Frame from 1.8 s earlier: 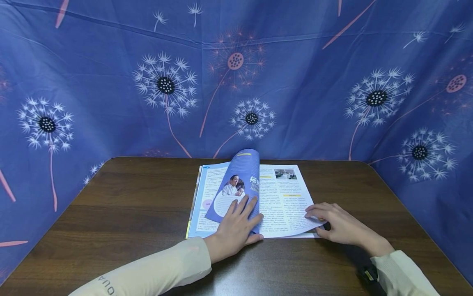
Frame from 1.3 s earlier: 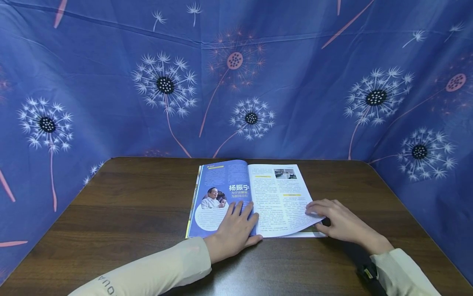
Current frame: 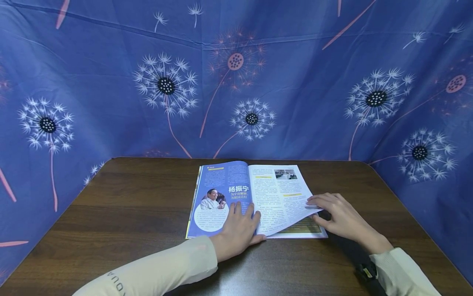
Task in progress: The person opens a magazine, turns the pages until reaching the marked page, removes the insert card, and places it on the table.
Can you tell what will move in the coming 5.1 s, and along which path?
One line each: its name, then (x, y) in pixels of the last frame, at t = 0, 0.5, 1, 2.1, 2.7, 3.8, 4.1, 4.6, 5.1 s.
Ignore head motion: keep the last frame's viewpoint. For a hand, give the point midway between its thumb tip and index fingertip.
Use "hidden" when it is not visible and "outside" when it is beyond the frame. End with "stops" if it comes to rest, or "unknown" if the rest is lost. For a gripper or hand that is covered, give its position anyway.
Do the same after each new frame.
left hand: (265, 229) (265, 227) (265, 223) (270, 219) (270, 222) (267, 222) (269, 224) stops
right hand: (316, 211) (319, 206) (320, 203) (309, 225) (310, 229) (310, 230) (310, 230) (313, 231) (314, 232)

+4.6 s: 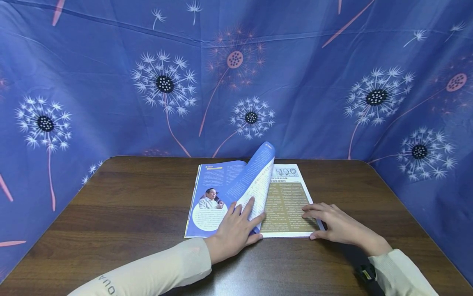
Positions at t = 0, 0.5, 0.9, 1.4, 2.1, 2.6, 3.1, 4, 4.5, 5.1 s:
right hand: (312, 230) (313, 231) (314, 230) (315, 226) (316, 220) (316, 215) (315, 213) (316, 204) (318, 199) (314, 210)

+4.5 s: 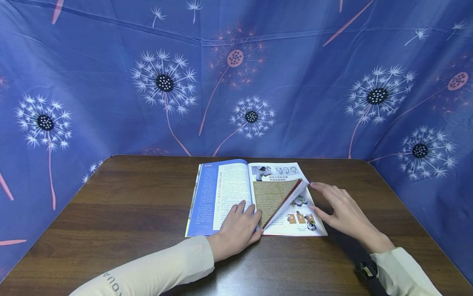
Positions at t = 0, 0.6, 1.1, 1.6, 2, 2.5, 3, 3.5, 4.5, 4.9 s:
right hand: (318, 199) (314, 209) (312, 218) (312, 224) (312, 225) stops

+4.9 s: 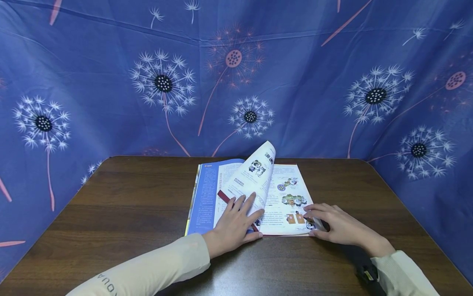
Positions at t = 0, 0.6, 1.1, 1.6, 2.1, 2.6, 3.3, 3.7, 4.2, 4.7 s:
right hand: (312, 228) (316, 224) (317, 223) (317, 221) (317, 218) (317, 213) (317, 210) (318, 205) (320, 199) (317, 204)

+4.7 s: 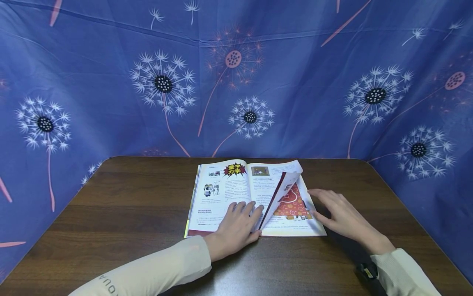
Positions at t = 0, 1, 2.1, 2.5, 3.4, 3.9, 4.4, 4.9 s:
right hand: (317, 204) (311, 203) (308, 197) (305, 194) (301, 187) (297, 186) stops

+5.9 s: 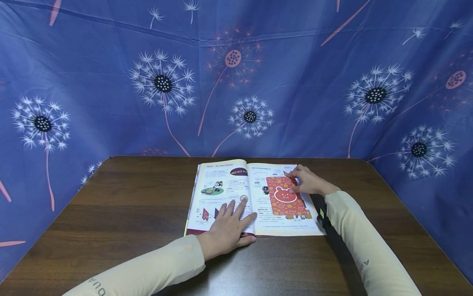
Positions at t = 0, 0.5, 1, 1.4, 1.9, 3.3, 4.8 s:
red card with a cartoon bunny face: (285, 196) (285, 195) (286, 196) (286, 196) (286, 194) (292, 191) (326, 198)
right hand: (294, 184) (294, 184) (294, 183) (294, 183) (295, 180) (302, 174) (336, 181)

